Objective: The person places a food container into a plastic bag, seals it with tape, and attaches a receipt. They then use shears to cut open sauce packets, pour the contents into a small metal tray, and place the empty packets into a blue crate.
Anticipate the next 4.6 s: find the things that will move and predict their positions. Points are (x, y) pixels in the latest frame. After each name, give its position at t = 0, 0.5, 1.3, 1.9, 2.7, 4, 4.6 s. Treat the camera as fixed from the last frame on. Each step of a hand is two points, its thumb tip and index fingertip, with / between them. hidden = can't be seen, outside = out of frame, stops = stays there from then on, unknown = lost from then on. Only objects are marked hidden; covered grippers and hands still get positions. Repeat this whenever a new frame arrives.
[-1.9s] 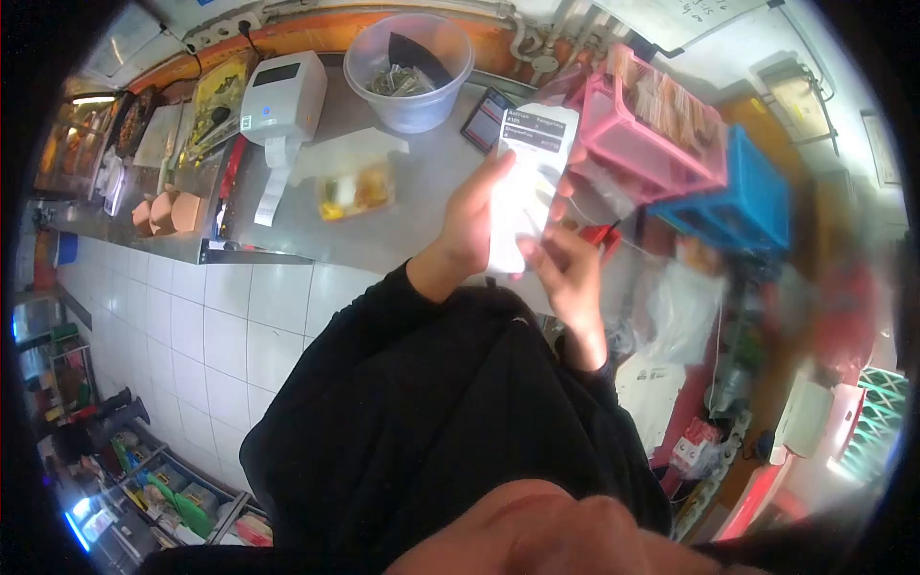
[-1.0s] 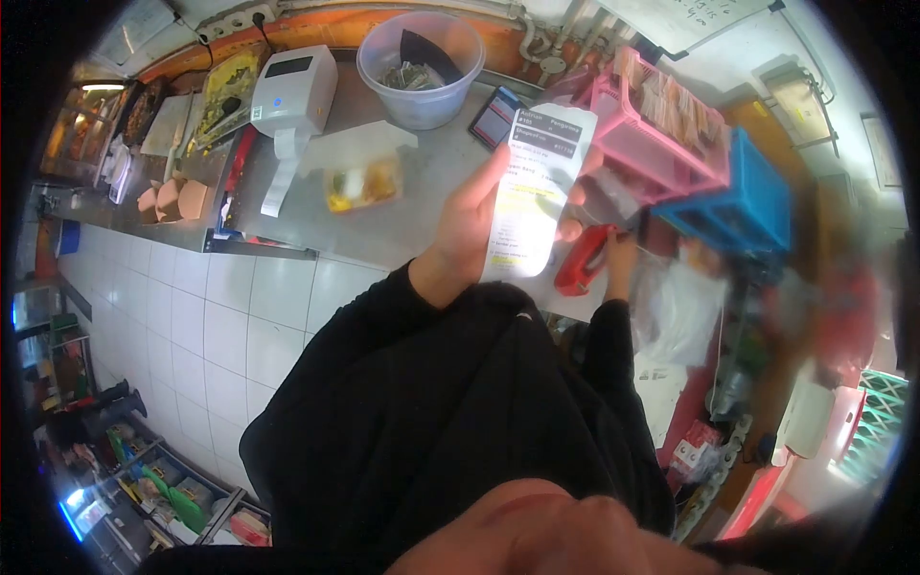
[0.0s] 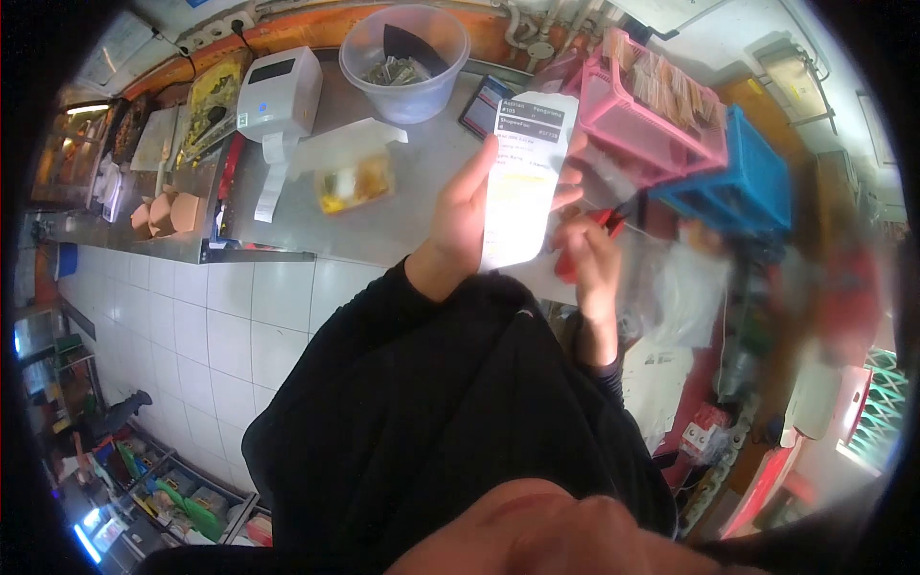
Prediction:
white printed receipt: (523, 180) (516, 184) (503, 220) stops
red cardboard food box: (354, 180) (354, 180) (370, 182) (427, 211) (428, 230) (448, 224) (474, 217)
left hand: (486, 135)/(555, 125) (473, 142)/(542, 133) (328, 189)/(327, 182) (384, 191)/(385, 183) (391, 218)/(396, 224) (441, 252)/(445, 195) (470, 246)/(470, 191)
right hand: (577, 233)/(564, 239) (525, 233)/(522, 234) (514, 219)/(525, 201) (456, 192)/(449, 190) (460, 228)/(463, 227) (457, 241)/(457, 209) (590, 275)/(587, 279)

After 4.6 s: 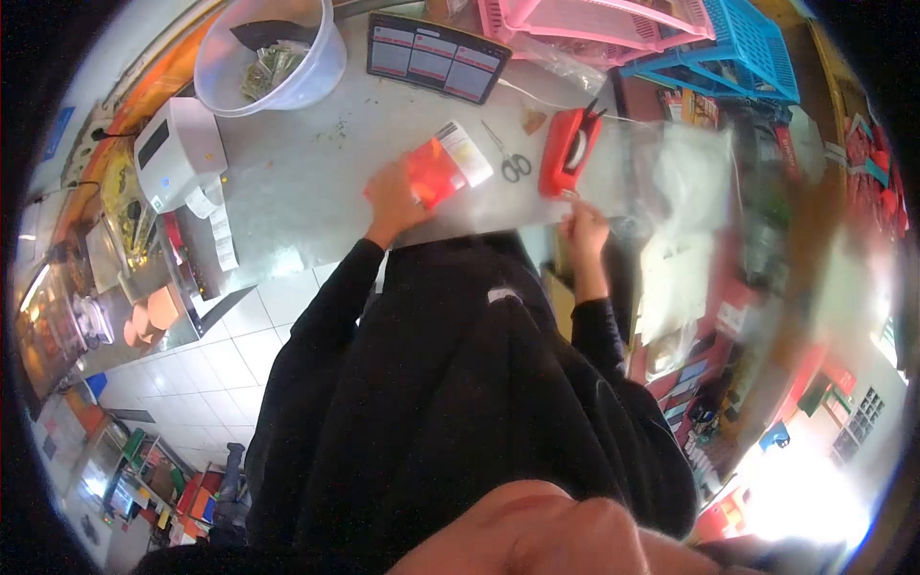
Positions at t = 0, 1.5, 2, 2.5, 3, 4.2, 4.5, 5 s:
white printed receipt: (466, 152) (464, 149) (447, 140) (417, 171) (416, 172) (415, 168) (387, 141) (333, 107)
red cardboard food box: (425, 175) (407, 181) (381, 172) (415, 175) (410, 176) (412, 169) (386, 142) (333, 115)
left hand: (434, 209)/(408, 153) (403, 205)/(369, 164) (383, 202)/(333, 164) (419, 197)/(392, 157) (420, 202)/(392, 163) (425, 201)/(388, 156) (392, 172)/(363, 125) (442, 190)/(420, 170)
right hand: (578, 197)/(576, 198) (473, 166)/(493, 151) (448, 147)/(440, 122) (430, 176)/(426, 153) (579, 170)/(579, 173) (449, 154)/(470, 133) (496, 210)/(496, 200) (607, 239)/(570, 240)

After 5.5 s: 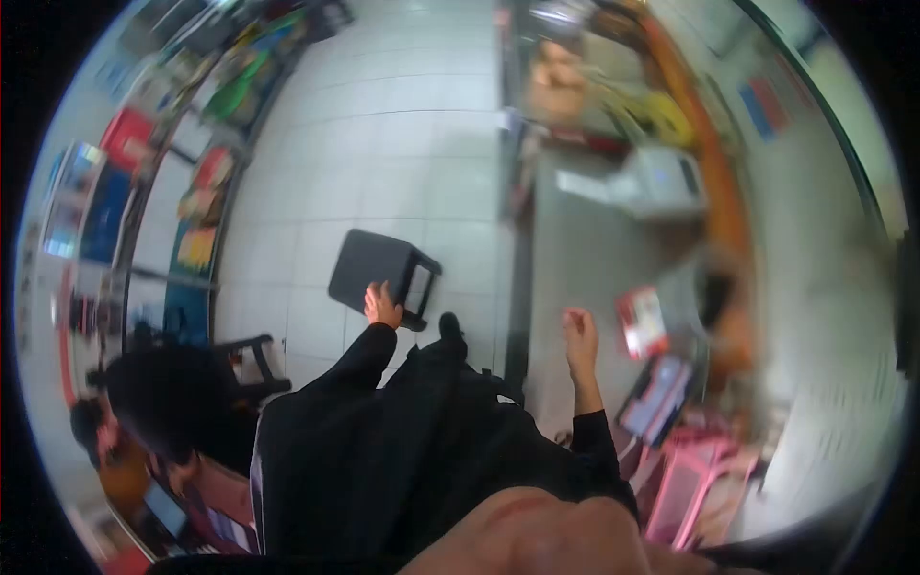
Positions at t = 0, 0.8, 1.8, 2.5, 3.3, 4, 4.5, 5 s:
left hand: (397, 305)/(385, 280) (351, 200)/(345, 194) (291, 96)/(288, 98) (299, 77)/(299, 84) (285, 29)/(282, 35) (298, 19)/(294, 26) (292, 18)/(290, 23) (256, 4)/(256, 10)
right hand: (566, 316)/(566, 310) (476, 73)/(477, 66) (432, 49)/(438, 50) (277, 15)/(279, 15) outside outside outside outside

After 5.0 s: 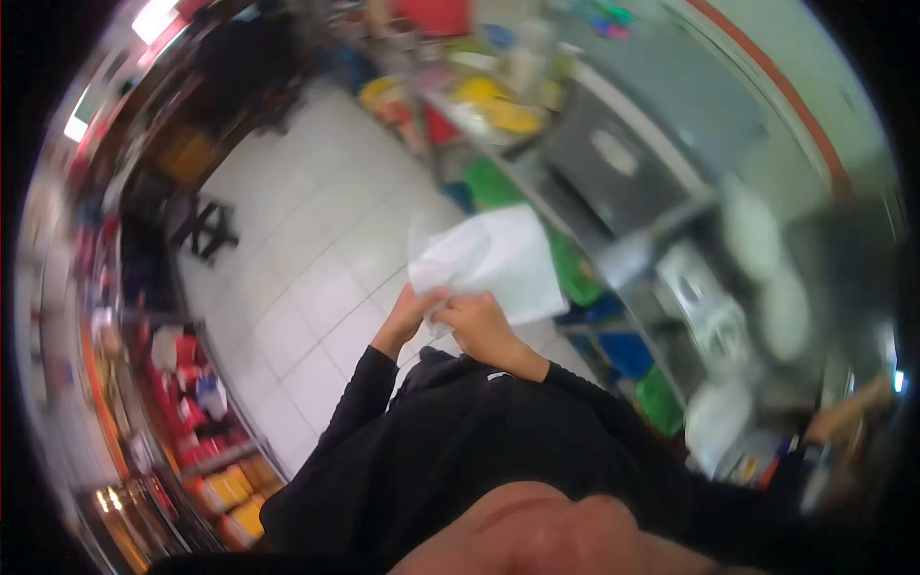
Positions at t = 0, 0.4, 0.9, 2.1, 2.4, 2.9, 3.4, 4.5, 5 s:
translucent white plastic bag: (492, 266) (246, 213) (215, 128) (142, 127) (133, 144) (117, 145) (101, 156) (76, 210) (78, 215)
left hand: (437, 284)/(443, 277) (274, 232)/(286, 232) (212, 164)/(215, 165) (156, 124)/(160, 124) (144, 160)/(146, 165) (112, 166)/(110, 170) (100, 171)/(98, 174) (71, 224)/(70, 225) (77, 226)/(75, 230)
right hand: (457, 326)/(439, 322) (334, 238)/(330, 227) (254, 117)/(257, 111) (165, 124)/(165, 120) (142, 144)/(145, 142) (124, 136)/(122, 135) (109, 150)/(106, 152) (76, 204)/(75, 205) (80, 208)/(79, 210)

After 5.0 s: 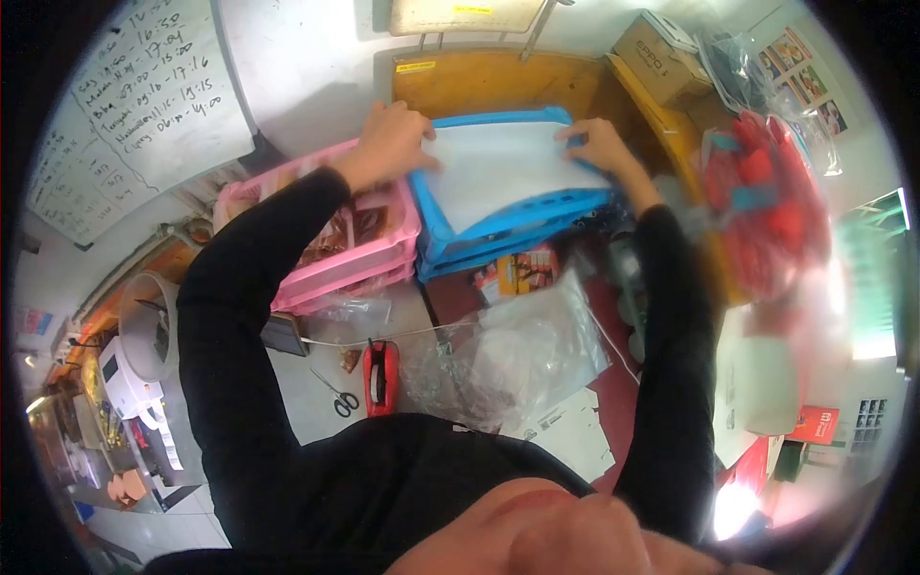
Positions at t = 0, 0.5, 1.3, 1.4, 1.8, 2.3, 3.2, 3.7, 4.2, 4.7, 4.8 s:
left hand: (434, 167)/(427, 138) (435, 173)/(436, 139) (470, 203)/(471, 164) (511, 193)/(515, 156) (524, 198)/(535, 159) (546, 155)/(551, 142) outside outside outside outside outside
right hand: (568, 153)/(562, 139) (561, 151)/(558, 141) (560, 191)/(557, 187) (569, 191)/(567, 184) (616, 347)/(622, 335) (603, 535)/(610, 533) outside outside outside outside outside

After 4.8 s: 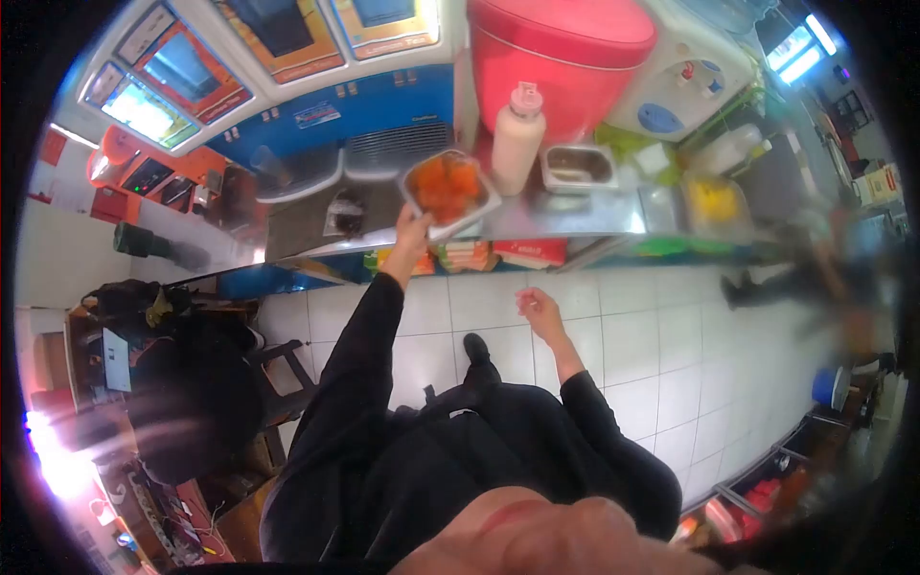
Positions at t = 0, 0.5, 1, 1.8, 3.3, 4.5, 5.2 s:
small metal tray: (450, 194) (350, 297) (299, 533) outside outside stops
orange sauce packets: (447, 188) (346, 299) (299, 540) outside outside outside outside
left hand: (432, 218)/(426, 200) (356, 338)/(340, 317) (325, 536)/(315, 534) outside outside outside outside
right hand: (522, 300)/(521, 295) (483, 318)/(481, 314) (336, 476)/(339, 469) outside outside outside outside

